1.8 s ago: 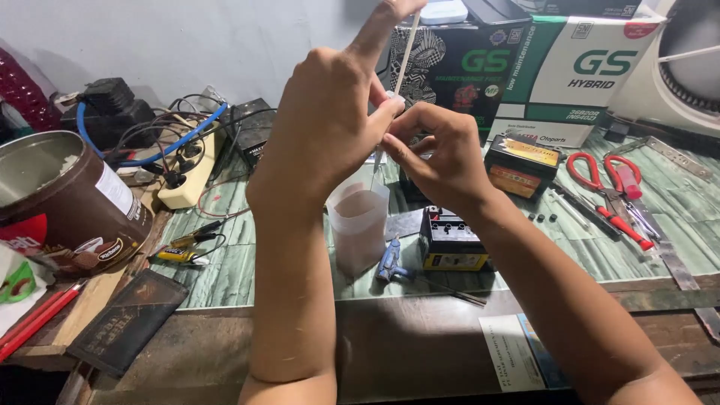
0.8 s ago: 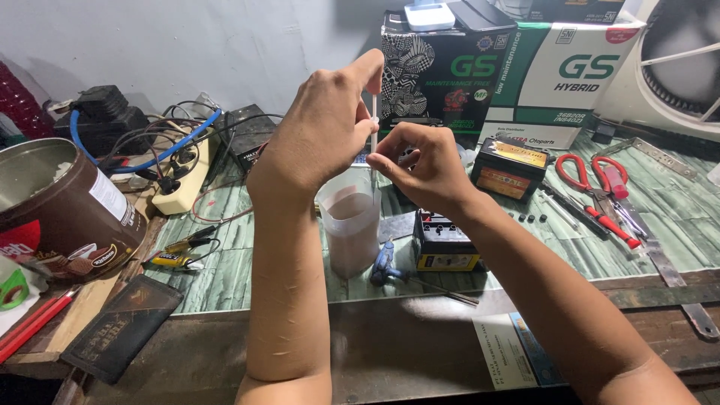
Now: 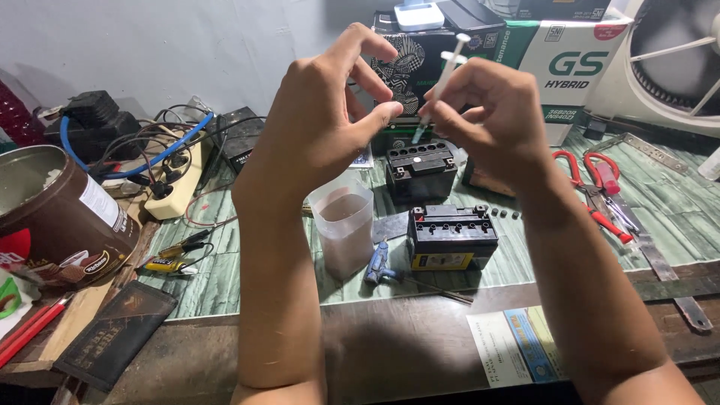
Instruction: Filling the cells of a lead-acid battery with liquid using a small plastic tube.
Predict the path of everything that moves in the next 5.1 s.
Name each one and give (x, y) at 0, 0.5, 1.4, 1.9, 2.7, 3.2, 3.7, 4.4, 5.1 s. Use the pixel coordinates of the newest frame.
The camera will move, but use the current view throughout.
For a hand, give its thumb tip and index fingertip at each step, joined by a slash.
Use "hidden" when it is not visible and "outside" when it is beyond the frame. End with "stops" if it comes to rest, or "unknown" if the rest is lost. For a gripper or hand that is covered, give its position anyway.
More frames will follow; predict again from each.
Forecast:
small clear plastic syringe: (439, 90) (451, 112) (527, 163) (525, 163) (500, 170) (489, 172) (477, 175) (482, 177) (486, 177)
left hand: (400, 111)/(394, 66) (388, 125)/(382, 92) (530, 202)/(495, 154) (469, 171)/(472, 163) (472, 175)/(477, 179) (471, 174)/(476, 181) (493, 181)/(483, 185) stops
right hand: (424, 105)/(434, 105) (457, 137)/(449, 84) (533, 140)/(534, 117) (530, 141)/(537, 139) (507, 154)/(511, 148) (496, 159)/(501, 151) (489, 167)/(485, 159) (485, 171)/(491, 167) (489, 161)/(492, 156)

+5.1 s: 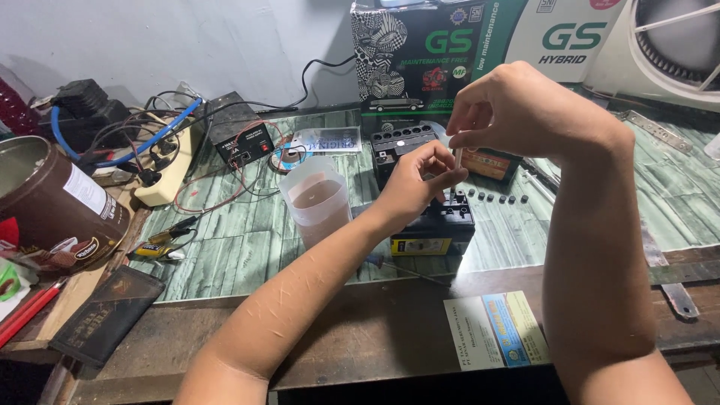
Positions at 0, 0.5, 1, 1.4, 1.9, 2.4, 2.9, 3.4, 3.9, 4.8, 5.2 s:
left hand: (468, 170)/(453, 172) (468, 174)/(453, 176) (468, 176)/(452, 175) (468, 177)/(452, 175) (463, 163)/(462, 168) (465, 169)/(461, 169) (465, 172)/(459, 171) (465, 172)/(457, 172) (465, 173)/(458, 173) (466, 171)/(462, 167) (452, 157)/(462, 148)
right hand: (458, 148)/(462, 143) (468, 140)/(469, 132) (463, 134)/(469, 123) (459, 134)/(469, 120) (458, 132)/(468, 124) (458, 132)/(470, 119) (458, 131)/(471, 114) (459, 127)/(470, 111) (459, 124)/(468, 108) (458, 119)/(467, 107) (465, 117)/(468, 115)

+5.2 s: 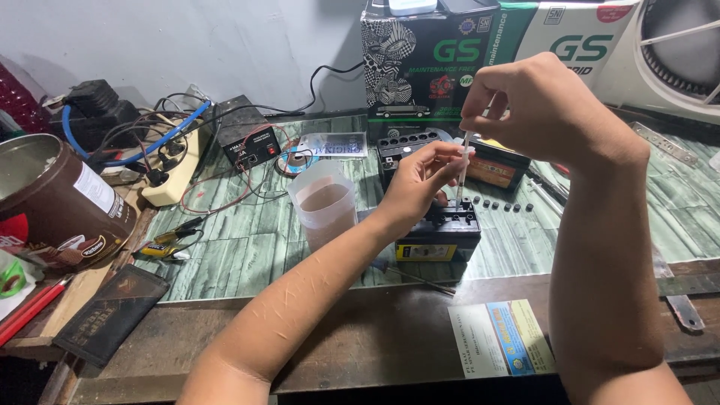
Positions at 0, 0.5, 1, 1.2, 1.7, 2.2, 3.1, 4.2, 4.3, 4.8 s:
small clear plastic syringe: (464, 161) (463, 158) (464, 156) (464, 154) (463, 152) (461, 152) (388, 97) (363, 132) (365, 132) (504, 129)
left hand: (460, 163)/(470, 155) (459, 162)/(469, 164) (460, 161)/(471, 163) (459, 162)/(470, 164) (462, 160)/(466, 161) (457, 159)/(448, 148) (451, 176)/(452, 161) (457, 179)/(458, 164) (458, 179)/(459, 165) (442, 166)/(441, 154)
right hand: (473, 125)/(477, 123) (471, 117)/(478, 109) (464, 106)/(480, 97) (467, 95)/(483, 92) (460, 108)/(476, 74) (449, 167)/(468, 131) (368, 93)/(445, 1) (361, 122)/(373, 112) (363, 111)/(375, 106) (504, 88)/(516, 75)

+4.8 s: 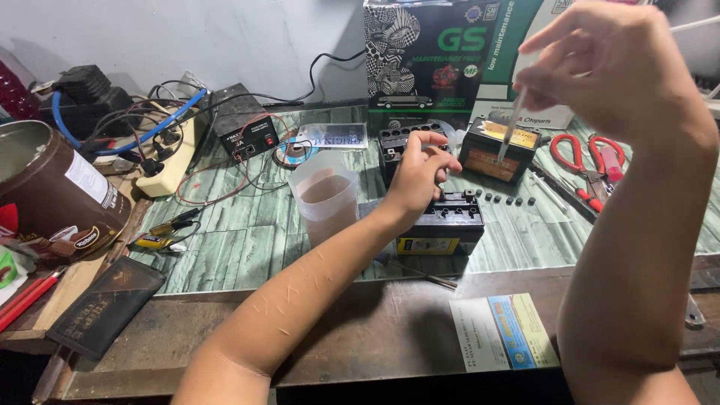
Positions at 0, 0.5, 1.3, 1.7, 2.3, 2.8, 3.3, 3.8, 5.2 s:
small clear plastic syringe: (513, 119) (476, 149) (473, 165) (478, 168) stops
left hand: (446, 158)/(445, 145) (455, 159)/(456, 161) (459, 162)/(462, 162) (482, 183)/(478, 175) (485, 184)/(481, 175) (485, 181)/(485, 171) (481, 173)/(486, 165) (482, 178)/(481, 168) (481, 170)/(484, 168)
right hand: (514, 77)/(527, 63) (472, 127)/(477, 116) (467, 152)/(475, 138) (469, 158)/(479, 151) (486, 147)/(499, 149) (487, 143)/(492, 147) (486, 140)/(483, 143) (488, 136)/(486, 140) (486, 137)/(498, 137)

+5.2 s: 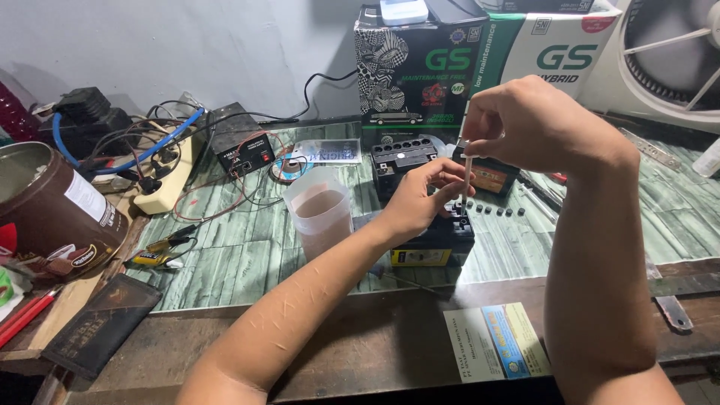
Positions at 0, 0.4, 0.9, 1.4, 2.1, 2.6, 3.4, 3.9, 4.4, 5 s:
small clear plastic syringe: (467, 175) (468, 173) (468, 171) (466, 173) (461, 169) (456, 168) (457, 166) (458, 168) (455, 180) (457, 191)
left hand: (468, 183)/(472, 181) (470, 183)/(471, 182) (469, 183)/(470, 181) (468, 183)/(470, 181) (461, 174)/(467, 168) (455, 173)/(459, 165) (458, 173)/(460, 164) (459, 174)/(461, 166) (457, 172)/(459, 174) (442, 170)/(456, 175)
right hand: (472, 152)/(484, 152) (475, 147)/(481, 148) (472, 142)/(484, 133) (464, 149)/(475, 150) (471, 145)/(479, 137) (466, 145)/(471, 136) (469, 145)/(475, 135) (470, 147)/(475, 138) (463, 155)/(474, 154) (460, 174)/(469, 168)

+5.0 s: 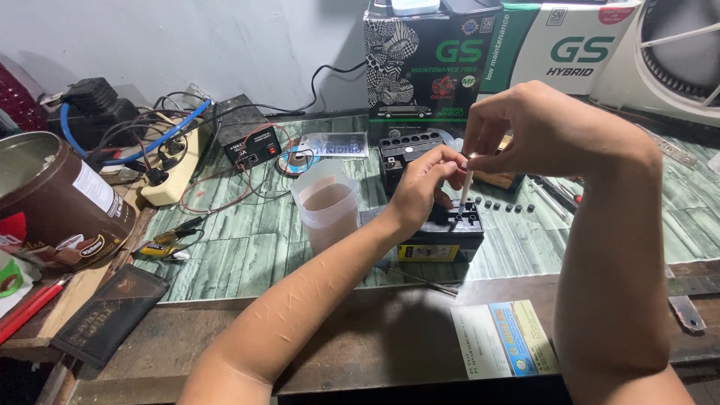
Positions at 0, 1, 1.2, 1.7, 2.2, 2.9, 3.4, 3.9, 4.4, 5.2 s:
left hand: (451, 163)/(466, 169) (452, 167)/(470, 173) (450, 166)/(473, 176) (460, 165)/(475, 174) (464, 166)/(471, 177) stops
right hand: (471, 167)/(480, 162) (463, 183)/(478, 168) (468, 180)/(478, 168) (461, 169)/(482, 164) (466, 168)/(484, 159) (468, 168)/(486, 154) (472, 167)/(487, 153) (474, 164)/(489, 150) (477, 158)/(488, 149) (484, 152)/(494, 147)

